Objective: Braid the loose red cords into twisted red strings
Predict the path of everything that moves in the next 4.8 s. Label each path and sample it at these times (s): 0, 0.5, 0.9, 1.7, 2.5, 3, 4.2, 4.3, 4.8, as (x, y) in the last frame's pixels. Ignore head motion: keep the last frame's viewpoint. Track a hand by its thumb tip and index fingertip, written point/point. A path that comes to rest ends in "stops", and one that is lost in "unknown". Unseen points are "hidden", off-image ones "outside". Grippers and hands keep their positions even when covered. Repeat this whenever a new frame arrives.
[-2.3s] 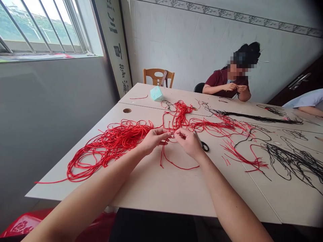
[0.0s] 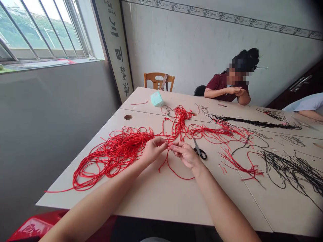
right hand: (171, 147)/(170, 145) (171, 143)/(171, 142) (173, 142)/(172, 143) (175, 141)/(171, 142) (172, 143)/(172, 144) (175, 142)/(176, 136) (171, 144)/(169, 144) stops

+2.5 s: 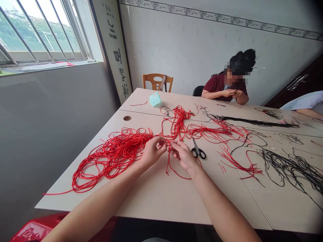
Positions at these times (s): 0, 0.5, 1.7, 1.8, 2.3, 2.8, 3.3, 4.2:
right hand: (171, 143)/(171, 144) (173, 141)/(175, 136) (170, 144)/(168, 144) (170, 145)/(168, 144) (169, 145)/(167, 142) (169, 145)/(167, 149) (172, 142)/(172, 141) (172, 145)/(169, 145)

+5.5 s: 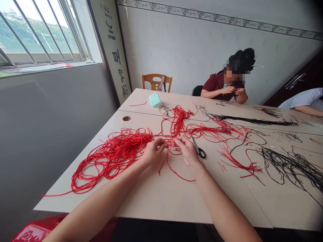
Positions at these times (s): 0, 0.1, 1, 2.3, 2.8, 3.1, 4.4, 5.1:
left hand: (166, 145)/(167, 147) (167, 145)/(168, 147) (169, 148)/(172, 152) (168, 143)/(165, 146) (166, 141)/(163, 144) (165, 141)/(165, 144) (168, 144)/(167, 147) (167, 148)/(167, 149)
right hand: (175, 140)/(174, 140) (176, 139)/(175, 140) (182, 136)/(184, 138) (172, 141)/(170, 140) (170, 146)/(168, 147) (170, 146)/(169, 147) (170, 143)/(169, 145) (170, 146)/(169, 147)

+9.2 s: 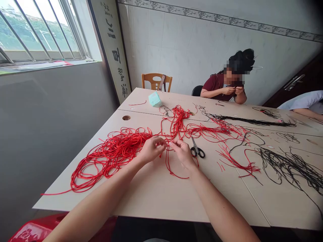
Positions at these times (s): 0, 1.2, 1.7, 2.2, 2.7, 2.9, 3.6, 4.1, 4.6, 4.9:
left hand: (167, 145)/(167, 146) (162, 137)/(162, 139) (165, 140)/(166, 144) (167, 139)/(171, 142) (169, 143)/(169, 144) (168, 141)/(167, 143) (168, 142)/(168, 144) (165, 139)/(168, 143) (166, 143)/(168, 145) (165, 142)/(166, 145)
right hand: (171, 142)/(169, 145) (175, 143)/(174, 146) (171, 147)/(170, 151) (181, 138)/(182, 141) (180, 138)/(179, 138) (179, 140)/(178, 133) (171, 143)/(170, 143) stops

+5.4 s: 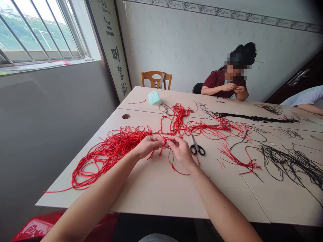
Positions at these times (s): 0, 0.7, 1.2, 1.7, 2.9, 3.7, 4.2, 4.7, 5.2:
knotted red cord: (166, 143) (167, 143) (169, 143) (168, 142) (168, 144) (173, 147) (172, 145) (168, 143) (167, 141)
left hand: (164, 143)/(166, 144) (164, 140)/(165, 141) (168, 141)/(167, 142) (166, 140)/(166, 142) (166, 144)/(166, 147) (167, 146)/(171, 150) (170, 145)/(172, 146) (168, 141)/(168, 145) (167, 140)/(166, 143)
right hand: (168, 141)/(167, 141) (170, 139)/(167, 140) (171, 139)/(174, 137) (170, 140)/(169, 139) (171, 139)/(170, 140) (177, 135)/(177, 137) (177, 136)/(176, 137) (173, 140)/(169, 139) (174, 139)/(172, 138)

